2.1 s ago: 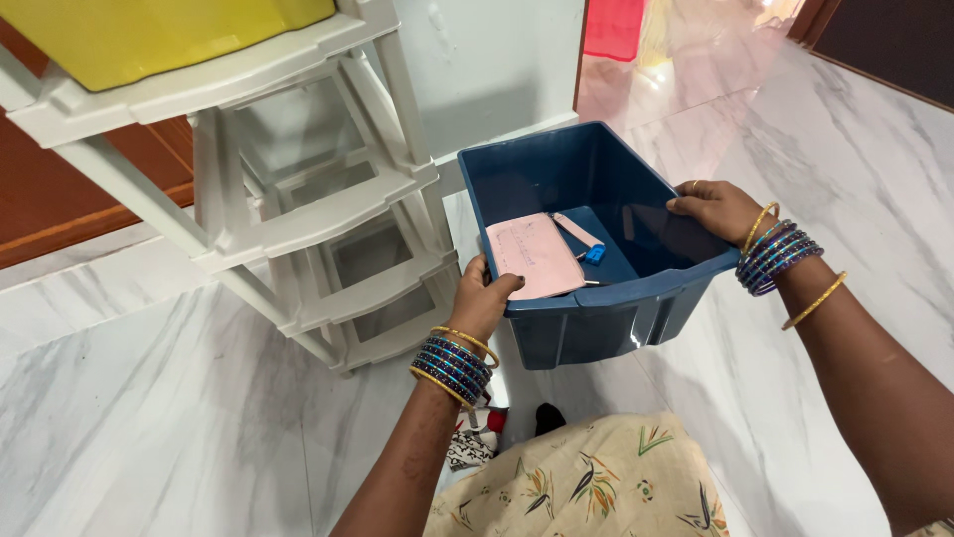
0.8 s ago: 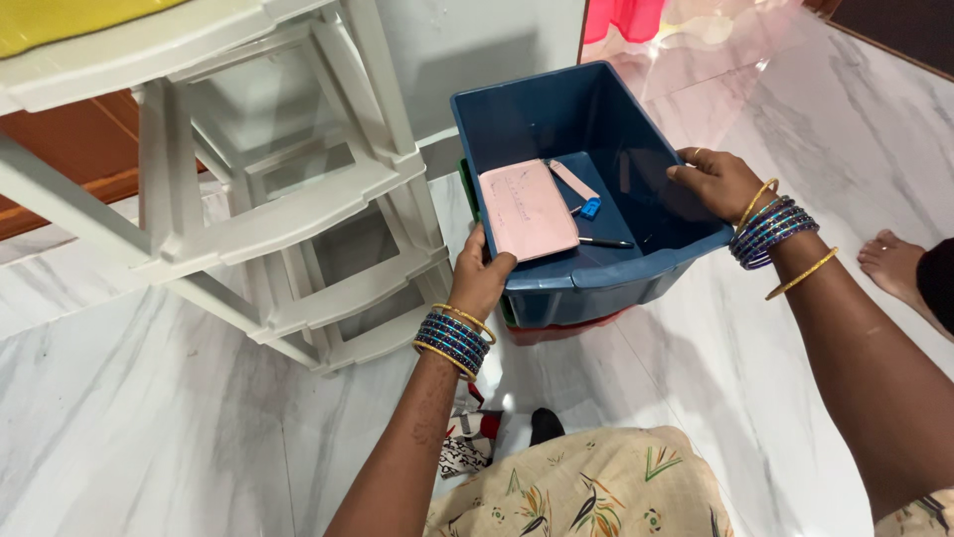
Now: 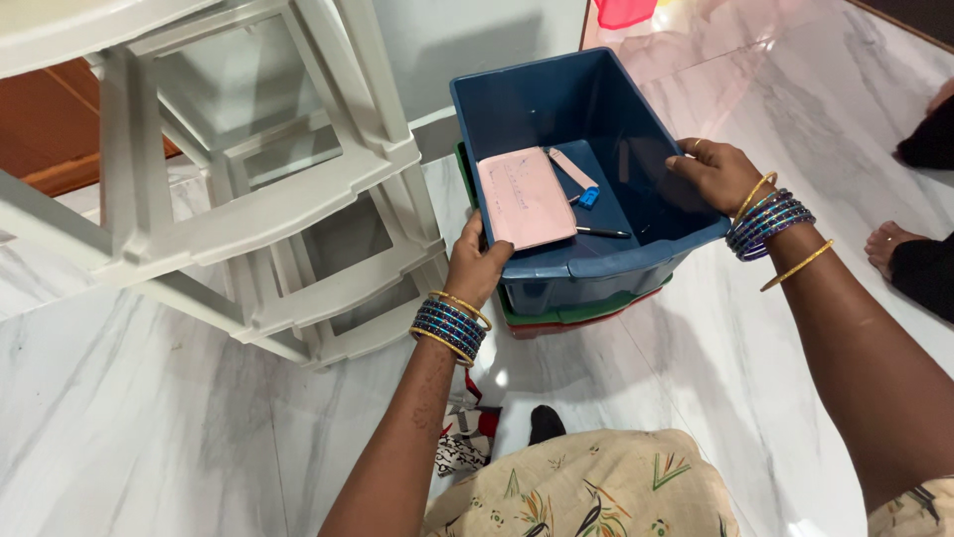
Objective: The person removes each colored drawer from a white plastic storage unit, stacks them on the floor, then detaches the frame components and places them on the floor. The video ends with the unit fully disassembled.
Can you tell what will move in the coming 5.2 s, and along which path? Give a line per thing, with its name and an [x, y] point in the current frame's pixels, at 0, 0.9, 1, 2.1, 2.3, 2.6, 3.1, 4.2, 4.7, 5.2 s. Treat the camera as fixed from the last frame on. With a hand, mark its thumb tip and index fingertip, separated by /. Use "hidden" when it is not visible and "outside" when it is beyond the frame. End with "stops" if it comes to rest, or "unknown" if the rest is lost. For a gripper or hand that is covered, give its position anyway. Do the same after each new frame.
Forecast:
dark blue plastic drawer: hidden [547, 138] [546, 139] [521, 180] outside stops
left hand: [508, 241]/[501, 204] [509, 246]/[503, 211] [509, 248]/[505, 213] [514, 271]/[501, 247] [519, 267]/[500, 241] [514, 266]/[498, 236] [395, 299]/[393, 264] outside outside outside
right hand: [672, 163]/[676, 150] [660, 170]/[664, 161] [659, 172]/[664, 162] [637, 209]/[647, 177] [617, 221]/[620, 191] [555, 256]/[549, 226] [460, 295]/[451, 256] outside outside outside

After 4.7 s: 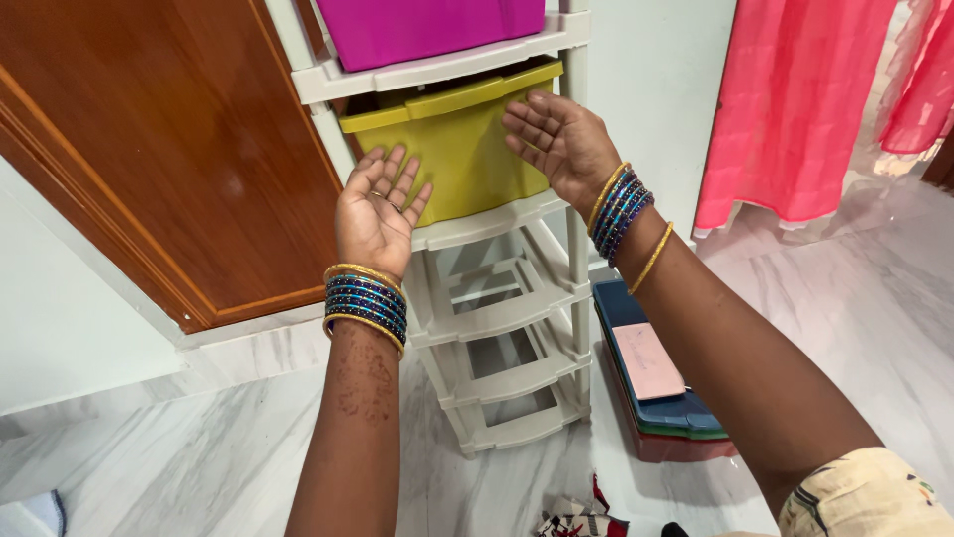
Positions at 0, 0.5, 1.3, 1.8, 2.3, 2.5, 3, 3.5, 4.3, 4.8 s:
yellow plastic drawer: [455, 149] [455, 149] [462, 152] [460, 151] [464, 157] [462, 161] [475, 173] [475, 173] [472, 173] [492, 197]
left hand: [376, 165]/[381, 144] [381, 146]/[389, 132] [393, 134]/[406, 123] [389, 141]/[402, 130] [384, 154]/[401, 140] [382, 162]/[405, 143] [383, 172]/[409, 152] [374, 170]/[403, 160] [332, 173]/[364, 183] [341, 209]/[390, 220]
right hand: [540, 96]/[528, 97] [539, 88]/[521, 89] [543, 82]/[522, 91] [548, 88]/[519, 93] [564, 95]/[529, 96] [566, 102]/[532, 104] [593, 106]/[556, 106] [602, 106]/[564, 108] [613, 105]/[597, 121] [674, 115]/[628, 146]

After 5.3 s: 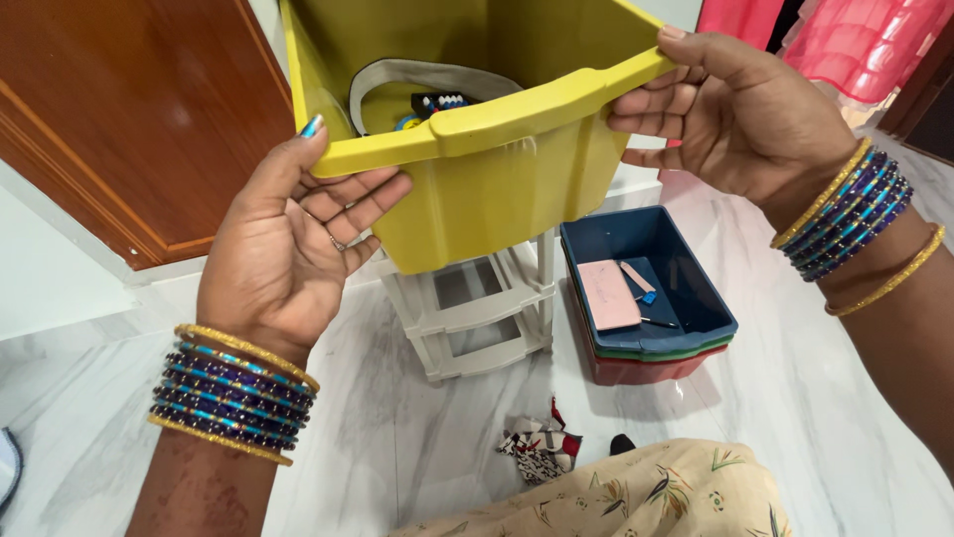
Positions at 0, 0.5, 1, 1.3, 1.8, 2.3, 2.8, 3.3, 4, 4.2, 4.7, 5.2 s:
yellow plastic drawer: [477, 119] [488, 154] [520, 199] [540, 256] [668, 490] hidden outside [929, 430] [779, 272] [753, 253] [711, 234] [690, 229]
left hand: [307, 133]/[359, 150] [334, 204]/[375, 207] [351, 291]/[411, 282] [340, 358]/[402, 346] [411, 445]/[464, 454] [527, 470]/[557, 479] [629, 449]/[663, 453] [661, 371]/[681, 379] [629, 316]/[636, 321] [621, 306]/[627, 311] [614, 296]/[622, 298] [613, 297]/[618, 301]
right hand: [676, 41]/[634, 69] [725, 99]/[668, 130] [788, 162]/[727, 196] [829, 208]/[769, 267] [842, 305]/[783, 346] [953, 353]/[896, 411] outside outside [862, 308]/[843, 325] [835, 299]/[818, 316] [800, 287]/[783, 298] [783, 285]/[767, 295]

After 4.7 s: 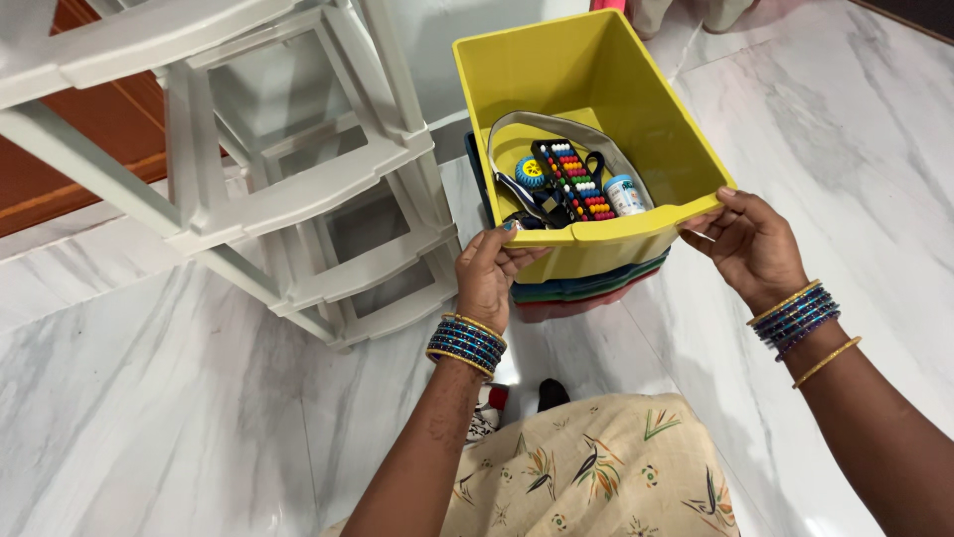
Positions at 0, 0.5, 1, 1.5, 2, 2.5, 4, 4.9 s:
yellow plastic drawer: [581, 149] [561, 139] [551, 160] [548, 175] [547, 204] stops
left hand: [510, 228]/[521, 228] [512, 226]/[520, 230] [516, 243]/[523, 247] [522, 259]/[527, 266] [510, 278]/[515, 278] [421, 231]/[436, 226] unknown
right hand: [727, 191]/[708, 206] [709, 189]/[690, 203] [696, 207]/[680, 219] [686, 220]/[675, 237] [674, 250]/[660, 256] [581, 191]/[555, 199] outside unknown

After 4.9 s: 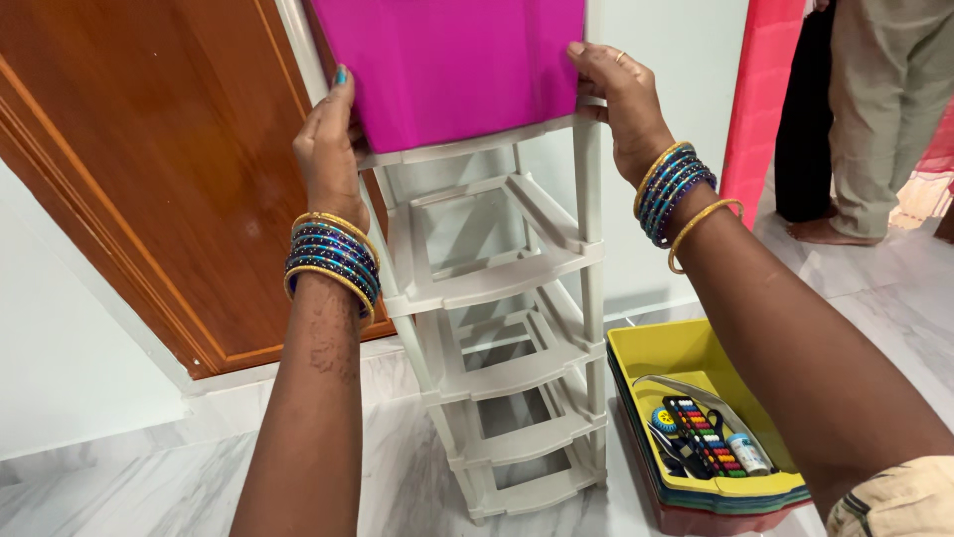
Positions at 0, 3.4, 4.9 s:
magenta plastic drawer: [455, 67] [683, 301] [794, 427]
left hand: [341, 76]/[363, 82] [419, 313]/[469, 299] [718, 508]/[707, 444]

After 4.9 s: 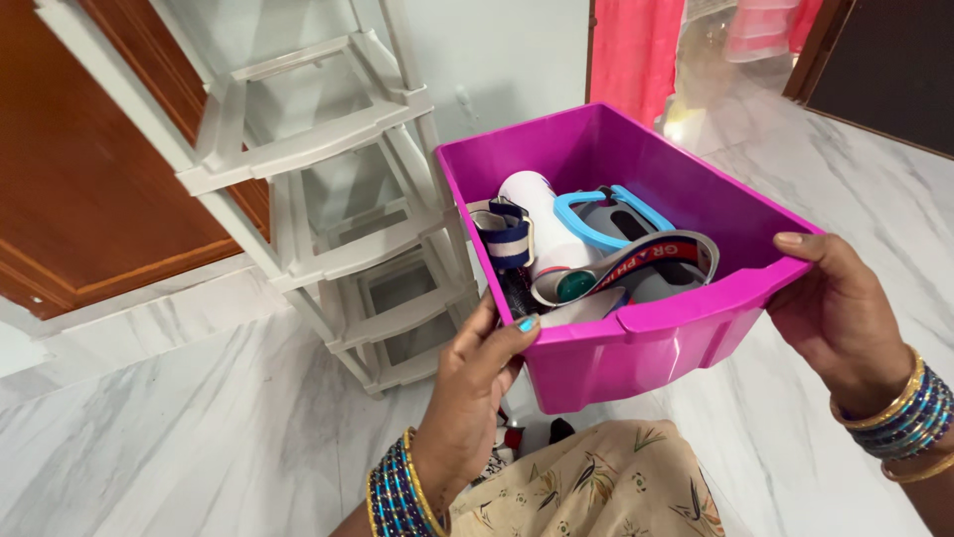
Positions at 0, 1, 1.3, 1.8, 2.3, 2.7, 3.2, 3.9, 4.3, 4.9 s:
magenta plastic drawer: [611, 254] [592, 221] [587, 216] [577, 207] [570, 222] [575, 233] [574, 239] [581, 244] stops
left hand: [525, 323]/[530, 277] [534, 287]/[525, 258] [536, 281]/[528, 253] [538, 292]/[528, 262] [540, 312]/[528, 284] [544, 319]/[536, 291] [545, 316]/[537, 295] [541, 338]/[529, 316] [501, 337]/[495, 315] [416, 337]/[421, 316]
right hand: [791, 235]/[773, 249] [711, 239]/[703, 246] [695, 236]/[691, 243] [676, 250]/[665, 232] [667, 271]/[658, 251] [668, 278]/[660, 257] [663, 279]/[659, 258] [651, 294]/[678, 262] [577, 320]/[571, 290] [466, 341]/[453, 307]

